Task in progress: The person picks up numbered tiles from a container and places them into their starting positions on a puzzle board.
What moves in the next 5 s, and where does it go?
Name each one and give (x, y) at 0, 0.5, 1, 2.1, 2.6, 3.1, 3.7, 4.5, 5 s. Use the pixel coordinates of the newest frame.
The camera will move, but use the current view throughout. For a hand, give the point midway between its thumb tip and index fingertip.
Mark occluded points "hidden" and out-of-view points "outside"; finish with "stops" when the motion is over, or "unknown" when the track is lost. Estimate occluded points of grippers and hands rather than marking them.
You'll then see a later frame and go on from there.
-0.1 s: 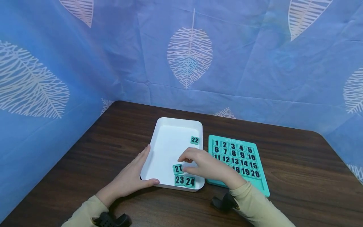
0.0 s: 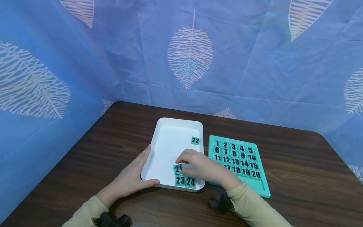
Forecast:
teal number 21 tile: (178, 169) (179, 169) (175, 170) (183, 163) (212, 162) (220, 173) stops
right hand: (183, 168) (182, 169) (180, 169) (187, 165) (215, 165) (224, 175) stops

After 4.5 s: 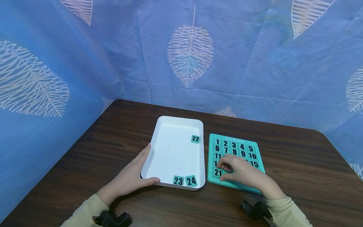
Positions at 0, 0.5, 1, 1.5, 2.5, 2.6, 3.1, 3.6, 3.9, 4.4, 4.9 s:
teal number 22 tile: (195, 139) (195, 139) (195, 139) (195, 139) (195, 139) (196, 139) (195, 140) (194, 139) (202, 145) (225, 161) (229, 173)
right hand: (223, 174) (222, 175) (222, 175) (218, 158) (195, 138) (195, 138) (195, 140) (194, 140) (202, 146) (224, 160) (227, 173)

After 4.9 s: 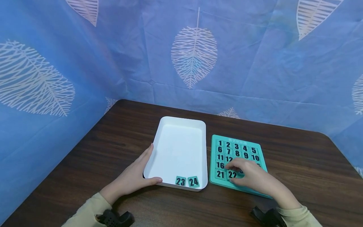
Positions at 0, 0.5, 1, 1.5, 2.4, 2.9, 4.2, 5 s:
right hand: (230, 175) (232, 175) (231, 175) (231, 175) (200, 170) (183, 181) (184, 178) (186, 176)

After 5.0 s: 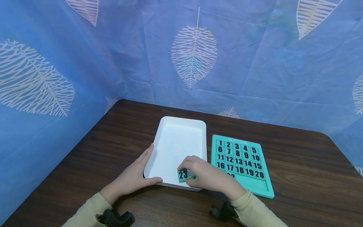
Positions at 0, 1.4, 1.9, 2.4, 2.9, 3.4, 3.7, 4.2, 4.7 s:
teal number 23 tile: (183, 175) (243, 179) stops
right hand: (186, 176) (245, 180) (244, 180) (243, 180) (240, 177) (224, 173) (207, 172) (195, 183) (194, 182)

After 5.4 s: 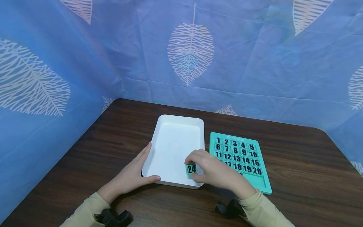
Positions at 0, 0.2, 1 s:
teal number 24 tile: (191, 168) (198, 164) (246, 172)
right hand: (193, 170) (200, 166) (245, 172)

